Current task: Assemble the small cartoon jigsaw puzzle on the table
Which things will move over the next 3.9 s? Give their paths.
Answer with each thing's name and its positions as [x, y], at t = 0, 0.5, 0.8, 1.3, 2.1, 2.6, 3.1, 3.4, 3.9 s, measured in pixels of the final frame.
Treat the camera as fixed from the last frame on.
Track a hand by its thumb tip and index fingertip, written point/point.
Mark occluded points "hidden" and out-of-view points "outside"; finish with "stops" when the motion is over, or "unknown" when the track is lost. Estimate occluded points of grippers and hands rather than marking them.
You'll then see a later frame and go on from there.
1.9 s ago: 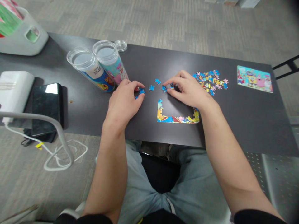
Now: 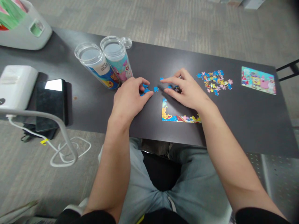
blue corner puzzle piece: [156, 90] [158, 90] [163, 95] stops
blue patterned puzzle piece: hidden hidden hidden hidden hidden [170, 87] [170, 90] [172, 92] [169, 95]
left hand: [150, 94]/[150, 88] [155, 94]/[158, 90] [157, 98]/[159, 91] [160, 102]/[159, 95] [161, 102]/[159, 96] [161, 103]/[159, 96] [155, 95]/[153, 92] [158, 94]/[153, 93] [161, 100]/[161, 97]
right hand: [166, 91]/[160, 83] [160, 93]/[158, 90] [162, 92]/[164, 96] [160, 97]/[167, 98] [165, 97]/[164, 96] [176, 82]/[173, 81] [171, 93]/[170, 90] [168, 94]/[172, 91] [168, 101]/[171, 95]

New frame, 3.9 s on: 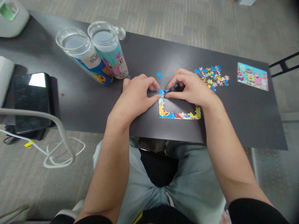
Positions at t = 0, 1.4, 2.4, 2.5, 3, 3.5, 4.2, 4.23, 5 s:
blue puzzle piece: hidden [141, 81] [141, 82] [141, 83] [151, 81] [166, 86] [167, 93] stops
left hand: [158, 96]/[158, 93] [151, 93]/[140, 87] [142, 89]/[140, 84] [142, 89]/[141, 85] [147, 86]/[151, 82] [168, 87]/[163, 80] [161, 96]/[162, 94] stops
right hand: [165, 97]/[168, 92] [181, 81]/[179, 79] [168, 84]/[171, 81] [167, 84]/[171, 81] [168, 79]/[171, 75] [160, 91]/[162, 77] [165, 94]/[168, 92] [165, 94]/[169, 93] [167, 98]/[172, 93]

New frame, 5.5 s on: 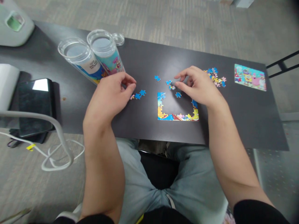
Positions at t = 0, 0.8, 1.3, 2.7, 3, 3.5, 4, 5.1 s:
blue puzzle piece: [138, 96] [138, 97] [139, 96] [167, 93] stops
left hand: [135, 87]/[136, 86] [138, 100]/[136, 96] [142, 100]/[140, 97] [156, 99]/[152, 94] [159, 100]/[159, 98] [159, 100]/[159, 98] [159, 100]/[159, 98] [160, 96]/[164, 96]
right hand: [170, 87]/[173, 83] [172, 84]/[169, 79] [167, 84]/[167, 79] [171, 91]/[170, 93] [171, 94]/[171, 95] [167, 95]/[168, 93] [164, 97]/[166, 93] [169, 85]/[170, 84]

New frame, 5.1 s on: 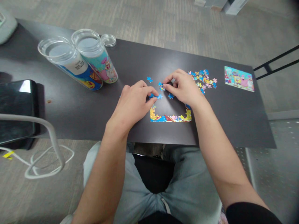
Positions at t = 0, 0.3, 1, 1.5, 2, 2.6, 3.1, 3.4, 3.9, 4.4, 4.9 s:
blue puzzle piece: [150, 80] [150, 80] [150, 80] [149, 82] [148, 81] [155, 84] [164, 95] stops
left hand: [153, 98]/[157, 98] [153, 99]/[157, 99] [152, 97]/[154, 96] [141, 90]/[141, 91] [139, 88]/[140, 90] [144, 94]/[145, 92] [155, 99]/[156, 96] [156, 99]/[156, 98] [156, 99]/[156, 97] [156, 99]/[156, 97] [154, 95]/[155, 95]
right hand: [163, 87]/[163, 86] [159, 88]/[161, 86] [156, 85]/[158, 83] [148, 82]/[148, 80] [147, 86]/[148, 81] [155, 87]/[159, 84] [160, 96]/[164, 93] [165, 99]/[164, 94] [163, 100]/[163, 95] [163, 100]/[163, 96] [162, 83]/[165, 84]

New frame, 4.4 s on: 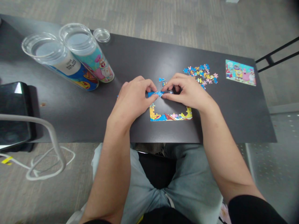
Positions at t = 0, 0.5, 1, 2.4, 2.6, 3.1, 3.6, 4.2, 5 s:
blue puzzle piece: [171, 94] [171, 94] [171, 94] hidden hidden hidden hidden hidden [173, 81]
blue puzzle piece with yellow mark: [162, 80] [162, 80] [160, 81] [167, 93] stops
left hand: [155, 97]/[156, 95] [153, 93]/[154, 93] [152, 92]/[152, 93] [158, 96]/[157, 95] [156, 96]/[156, 94] [155, 95]/[156, 94] [155, 96]/[156, 94] [156, 96]/[157, 95] [131, 96]/[129, 95]
right hand: [163, 98]/[162, 94] [161, 80]/[164, 81] [153, 82]/[160, 82] [163, 99]/[166, 93] [164, 96]/[166, 92] [162, 95]/[165, 94] [163, 95]/[165, 94] [162, 96]/[165, 96] [170, 84]/[173, 82]

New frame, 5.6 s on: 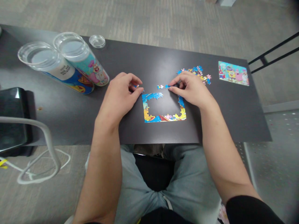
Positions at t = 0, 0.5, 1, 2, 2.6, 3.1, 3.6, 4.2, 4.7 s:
blue puzzle piece: [167, 86] [168, 89] [166, 94] stops
blue and white puzzle piece: [160, 86] [160, 86] [160, 86] [160, 87] [162, 86] [168, 83] [170, 85] hidden hidden
solid blue puzzle piece: [137, 86] [141, 88] [141, 88] [142, 89] [142, 89] [142, 89] [143, 87] [143, 86] [153, 84]
left hand: [146, 90]/[141, 88] [151, 90]/[147, 91] [152, 100]/[151, 98] [144, 88]/[137, 88] [137, 89]/[137, 86] [136, 85]/[135, 83] [145, 90]/[142, 89] [145, 91]/[144, 87] [155, 87]/[151, 78]
right hand: [164, 89]/[169, 89] [165, 94]/[165, 91] [166, 100]/[166, 95] [161, 88]/[162, 86] [163, 90]/[160, 85] [162, 89]/[167, 85] [169, 80]/[172, 77] [161, 88]/[162, 82] [150, 86]/[153, 88]

